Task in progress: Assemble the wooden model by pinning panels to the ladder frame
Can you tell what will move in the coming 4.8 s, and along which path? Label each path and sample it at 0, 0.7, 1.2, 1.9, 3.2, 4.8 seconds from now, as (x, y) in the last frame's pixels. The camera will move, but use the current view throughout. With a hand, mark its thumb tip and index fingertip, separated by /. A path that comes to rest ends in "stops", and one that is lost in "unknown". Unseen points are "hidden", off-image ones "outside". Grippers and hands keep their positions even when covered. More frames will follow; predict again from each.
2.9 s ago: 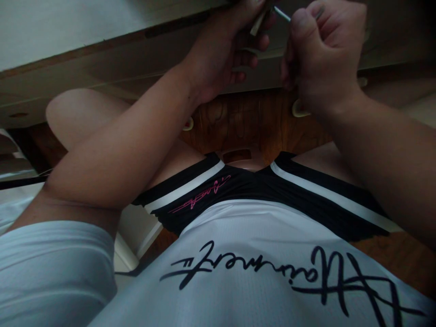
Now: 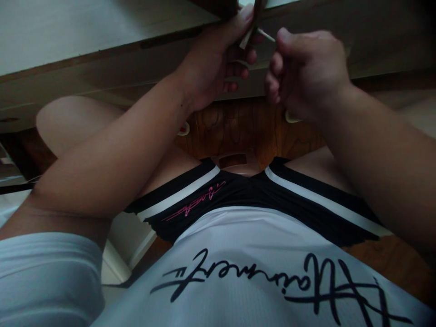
dark wooden ladder frame: (252, 24) (253, 23) (251, 30) (250, 32) (251, 36) (252, 36)
left hand: outside/(264, 43) outside/(264, 44) outside/(263, 45) (251, 2)/(265, 44) (251, 9)/(265, 43) (254, 8)/(265, 44)
right hand: (286, 27)/(281, 70) (285, 35)/(277, 74) (284, 33)/(289, 64) (292, 21)/(279, 63) (292, 31)/(294, 54) (276, 42)/(282, 66)

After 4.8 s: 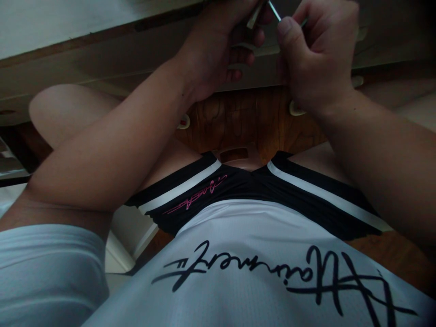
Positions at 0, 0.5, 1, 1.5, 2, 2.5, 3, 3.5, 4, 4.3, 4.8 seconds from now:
silver hex key: (276, 14) (272, 21) (279, 15) (279, 16) (282, 19) stops
right hand: (284, 20)/(289, 49) (287, 30)/(282, 51) (292, 22)/(285, 48) (293, 28)/(283, 41) (292, 18)/(297, 50) (295, 14)/(297, 47) (291, 24)/(299, 54) (296, 17)/(305, 47) (298, 11)/(297, 52) (297, 14)/(304, 45) (291, 16)/(298, 48)

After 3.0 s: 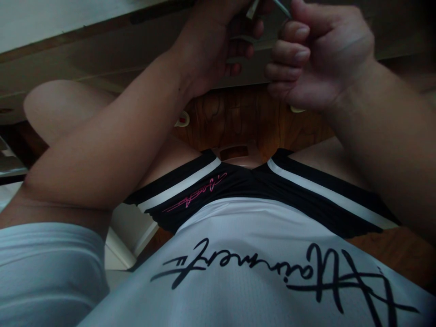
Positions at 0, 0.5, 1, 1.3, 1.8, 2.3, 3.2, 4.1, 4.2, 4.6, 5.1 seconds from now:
silver hex key: (284, 9) (285, 6) (281, 6) (286, 7) (285, 5) (294, 7) (283, 4) (289, 10) (290, 11) (293, 13) hidden
right hand: (293, 13)/(301, 45) (298, 4)/(307, 37) outside/(299, 43) (299, 2)/(307, 35) (293, 3)/(300, 39) (307, 2)/(318, 33) (294, 10)/(292, 38) (295, 1)/(301, 41) (298, 3)/(298, 36) (295, 11)/(308, 42) outside/(285, 38)

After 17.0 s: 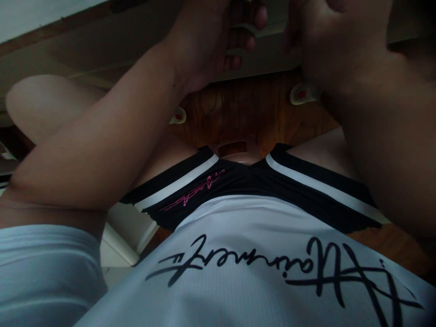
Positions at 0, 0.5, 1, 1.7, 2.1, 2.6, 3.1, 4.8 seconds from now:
dark wooden ladder frame: hidden outside outside outside outside outside outside (253, 1)
right hand: outside/(303, 24) outside/(279, 18) outside/(310, 20) outside/(311, 22) outside/(311, 26) outside/(316, 22) outside/(300, 26) unknown

